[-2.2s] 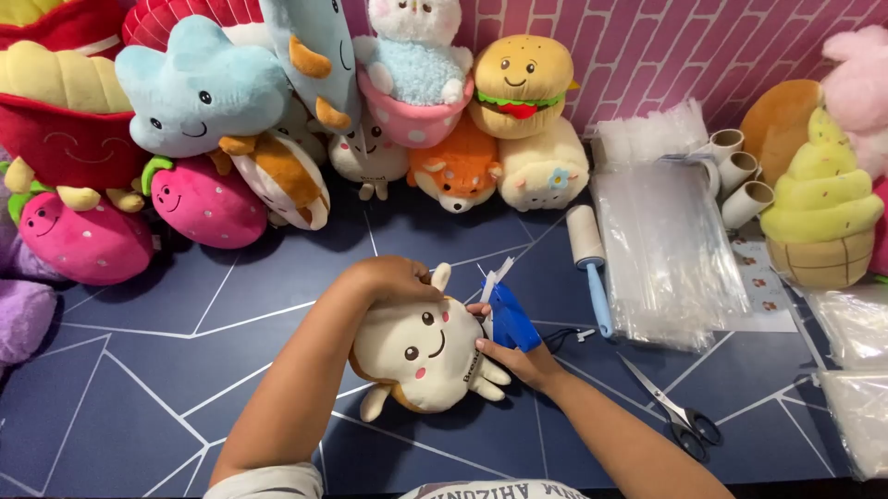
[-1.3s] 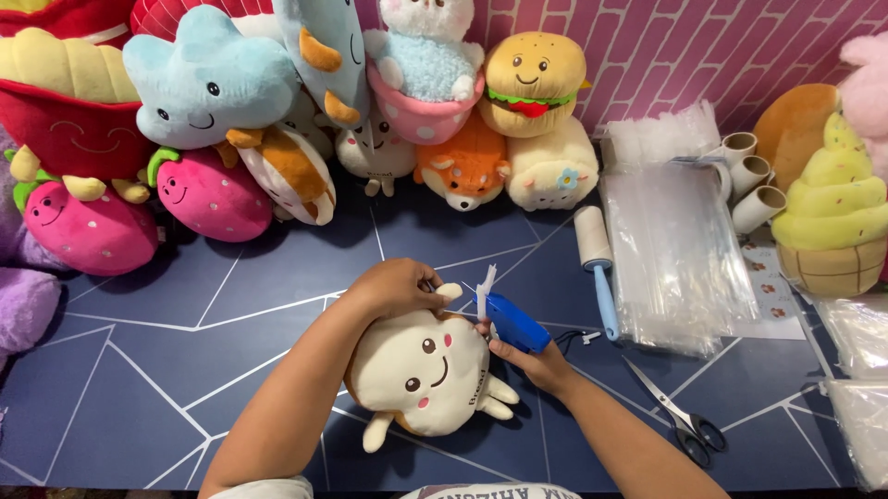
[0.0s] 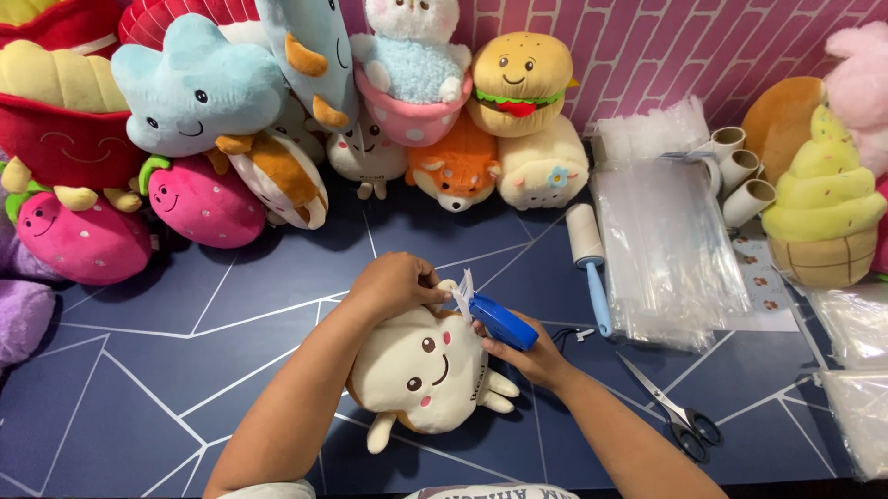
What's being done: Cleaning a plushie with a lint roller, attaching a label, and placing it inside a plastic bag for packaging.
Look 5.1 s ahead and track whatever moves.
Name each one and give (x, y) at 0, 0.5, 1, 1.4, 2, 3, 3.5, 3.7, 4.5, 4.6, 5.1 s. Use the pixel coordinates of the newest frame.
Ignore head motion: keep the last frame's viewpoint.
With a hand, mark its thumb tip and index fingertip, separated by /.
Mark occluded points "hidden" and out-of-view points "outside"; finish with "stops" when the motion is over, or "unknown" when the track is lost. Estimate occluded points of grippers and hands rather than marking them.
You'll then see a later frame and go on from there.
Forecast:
bread slice plushie: (425, 370) (426, 366) (425, 365) (425, 365) (428, 368) (432, 371) (433, 365) (434, 360) (414, 347) stops
left hand: (445, 298)/(435, 296) (444, 297)/(437, 294) (445, 296)/(441, 293) (444, 295)/(440, 291) (453, 307)/(451, 296) (456, 302)/(460, 292) (454, 294)/(466, 299) (451, 299)/(459, 284) (433, 287)/(428, 278) stops
right hand: (480, 344)/(477, 335) (476, 338)/(475, 332) (472, 337)/(473, 332) (473, 335)/(472, 327) (477, 333)/(476, 320) (480, 331)/(483, 326) (480, 335)/(481, 324) (478, 326)/(480, 319) (526, 333)/(529, 298) (527, 335)/(531, 298) (521, 331)/(532, 289)

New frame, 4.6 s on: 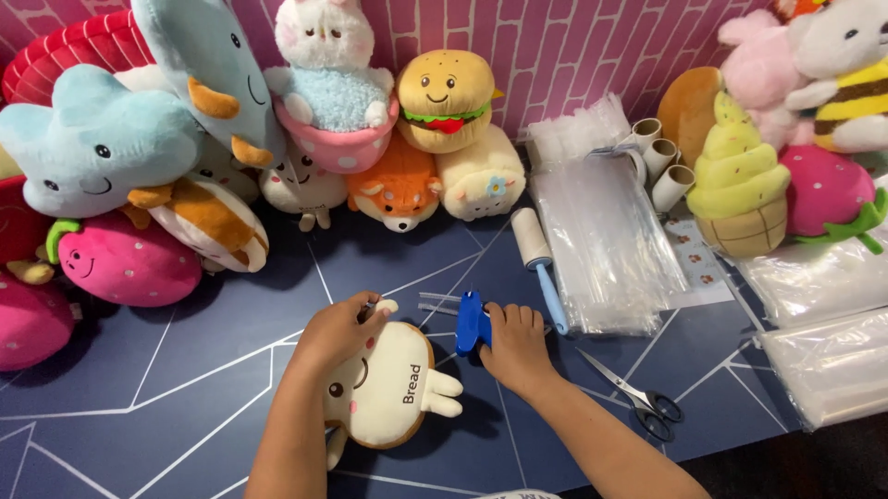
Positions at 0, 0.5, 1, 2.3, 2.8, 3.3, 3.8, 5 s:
left hand: (389, 316)/(383, 308) (385, 315)/(379, 306) (382, 314)/(376, 308) (381, 309)/(374, 311) (379, 310)/(373, 311) (379, 310)/(373, 310) (379, 311)/(372, 311) (370, 314)/(366, 305)
right hand: (491, 346)/(490, 308) (483, 345)/(488, 302) (675, 197)/(678, 178) (528, 201)/(537, 206) (686, 164)/(669, 167) (663, 156)/(661, 160) (620, 150)/(600, 155) (420, 271)/(404, 245)

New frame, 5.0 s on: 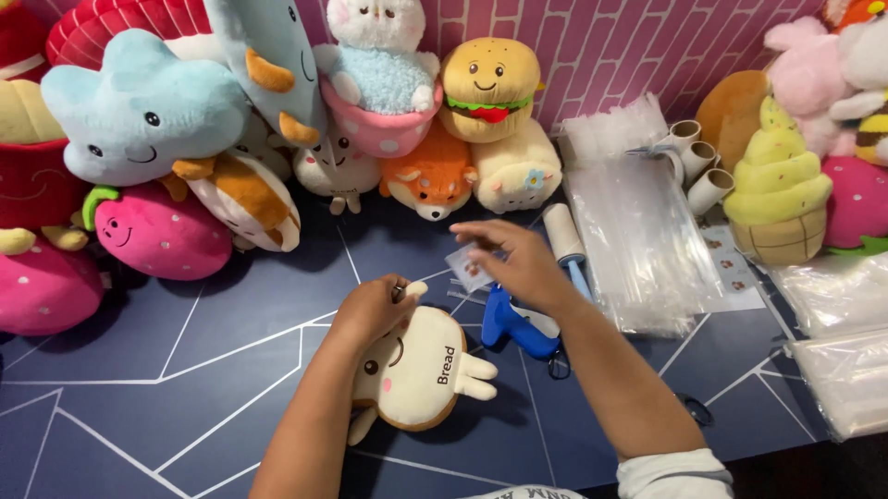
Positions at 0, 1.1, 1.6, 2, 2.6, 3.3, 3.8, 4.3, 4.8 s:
bread slice plushie: (413, 367) (417, 367) (422, 369) (426, 363) (426, 363) (426, 363) (425, 389) (443, 388) (445, 380)
blue tagging gun: (515, 324) (515, 324) (509, 322) (537, 315) (536, 328) (534, 344) (496, 347) (507, 356) (507, 348)
small printed label: (470, 266) (441, 289) (440, 286) (454, 288) (475, 302) (506, 302) (474, 308) (481, 311) (485, 306)
left hand: (410, 300)/(404, 292) (423, 298)/(423, 287) (425, 295)/(420, 291) (439, 287)/(436, 283) (463, 304)/(459, 293) (433, 289)/(428, 269) (429, 316)/(422, 311) (446, 322)/(440, 310) (458, 308)/(443, 326)
right hand: (468, 258)/(454, 231) (431, 283)/(433, 262) (516, 347)/(521, 304) (510, 341)/(498, 323) (507, 361)/(493, 336) (516, 343)/(516, 320) (487, 362)/(484, 325) (491, 366)/(488, 333) (499, 350)/(490, 325)

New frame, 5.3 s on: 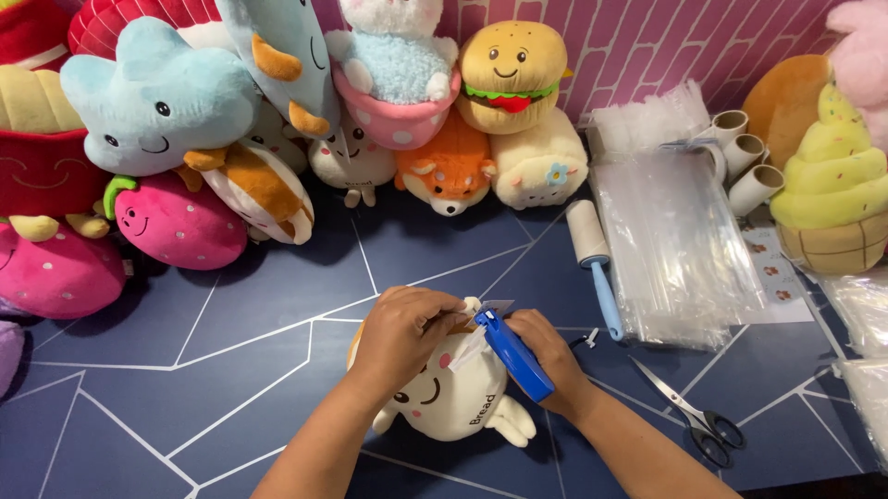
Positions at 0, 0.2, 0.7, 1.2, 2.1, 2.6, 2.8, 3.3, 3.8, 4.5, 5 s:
bread slice plushie: (441, 385) (443, 385) (440, 385) (438, 386) (438, 389) (433, 384) (434, 383) (429, 381) (432, 385) (431, 380) (425, 375)
blue tagging gun: (513, 353) (514, 358) (509, 360) (502, 357) (500, 356) (499, 350) (497, 347) (510, 343) (528, 321) (550, 283) (534, 281)
small printed label: (497, 306) (498, 307) (501, 309) (497, 307) (497, 301) (499, 299) (494, 298) (468, 299) (476, 314) (452, 303) (449, 298)
left hand: (464, 312)/(460, 312) (463, 318)/(461, 310) (464, 316)/(465, 312) (460, 312)/(464, 309) (457, 321)/(466, 312) (459, 318)/(454, 290) (459, 310)/(455, 306) (442, 300)/(434, 303) (458, 305)/(459, 300) (437, 308)/(434, 286) (376, 333)/(350, 294)
right hand: (501, 355)/(494, 330) (499, 362)/(503, 327) (503, 352)/(503, 328) (495, 353)/(499, 326) (503, 346)/(500, 332) (484, 346)/(489, 315) (480, 352)/(486, 316) (516, 357)/(497, 320) (511, 349)/(501, 327) (549, 309)/(568, 276) (540, 303)/(551, 280)

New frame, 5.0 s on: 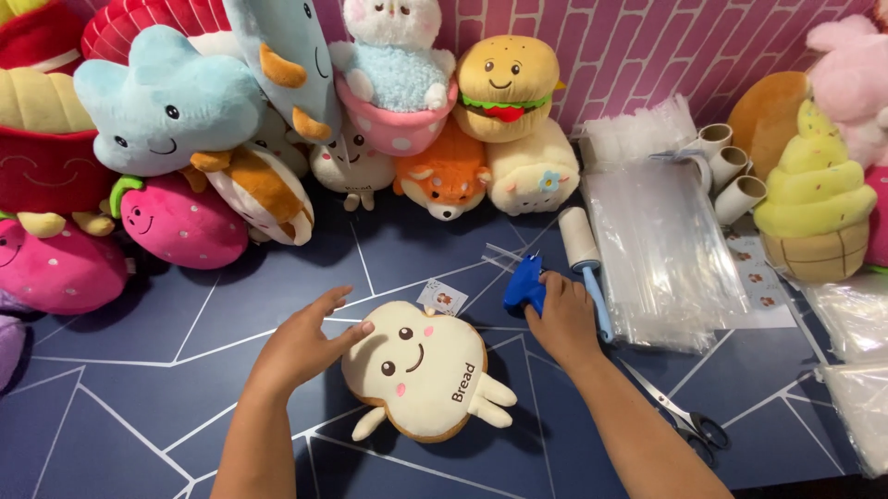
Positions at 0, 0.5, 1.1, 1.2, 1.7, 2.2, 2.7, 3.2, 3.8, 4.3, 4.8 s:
bread slice plushie: (418, 370) (418, 368) (418, 356) (418, 353) (409, 348) (411, 341) (424, 339) (435, 333) (420, 344) stops
blue tagging gun: (526, 284) (533, 303) stops
small printed label: (443, 298) (456, 299) (487, 327) (489, 328) (484, 334) (484, 294) (492, 288) (495, 273) hidden hidden hidden
clear plastic bag: hidden hidden hidden hidden hidden (660, 245) (658, 245) (578, 215) (293, 419) (315, 421) (351, 395)
left hand: (372, 330)/(348, 293) (387, 349)/(365, 318) (387, 352)/(370, 299) (384, 345)/(367, 296) (373, 330)/(358, 291) (360, 315)/(355, 294) (367, 314)/(360, 293) (396, 327)/(369, 295) outside/(311, 350) (239, 460)/(335, 363) outside/(250, 425)
right hand: (533, 307)/(543, 284) (509, 301)/(502, 288) (482, 331)/(490, 301) (478, 335)/(487, 298) (462, 354)/(471, 299) (646, 258)/(677, 243) (659, 267)/(674, 250) (635, 316)/(640, 276) outside/(383, 463) (420, 356)/(376, 348) (460, 336)/(455, 308)

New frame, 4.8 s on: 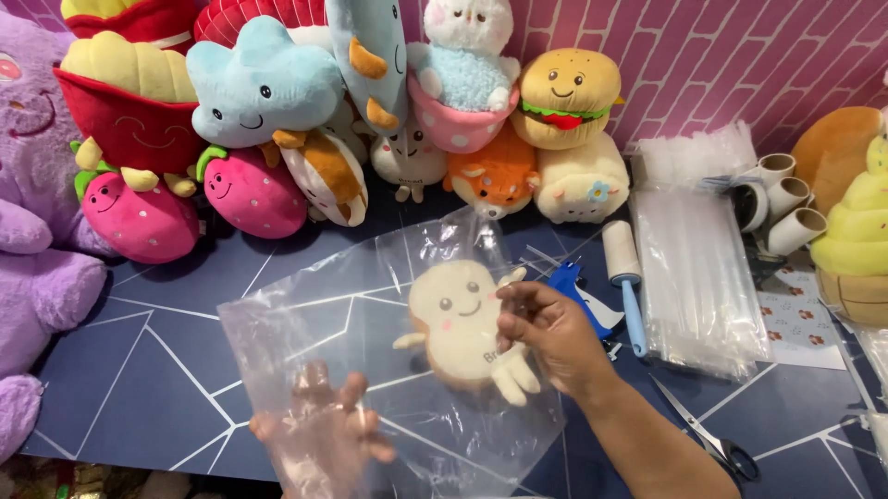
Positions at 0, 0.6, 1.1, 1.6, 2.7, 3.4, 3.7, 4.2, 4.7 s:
bread slice plushie: (466, 322) (466, 322) (465, 330) (471, 333) (503, 314) (469, 332) (474, 337) stops
small printed label: hidden hidden hidden hidden hidden (493, 431) (501, 409) (490, 421) (470, 421)
clear plastic bag: (395, 360) (333, 359) (237, 408) (244, 340) (287, 354) (300, 365) (293, 375) (288, 350) (282, 341)
left hand: (262, 437)/(308, 369) (187, 443)/(168, 384) outside (332, 418)/(319, 413) (425, 363)/(417, 330) (441, 379)/(435, 342) (431, 386)/(425, 346) (422, 369)/(425, 321) (390, 359)/(416, 302)
right hand: (500, 323)/(498, 297) (520, 283)/(521, 252) (442, 309)/(427, 284) (465, 309)/(505, 291) (564, 330)/(530, 304) (511, 349)/(537, 306) (506, 339)/(525, 310) (458, 377)/(436, 330) (427, 359)/(422, 348)

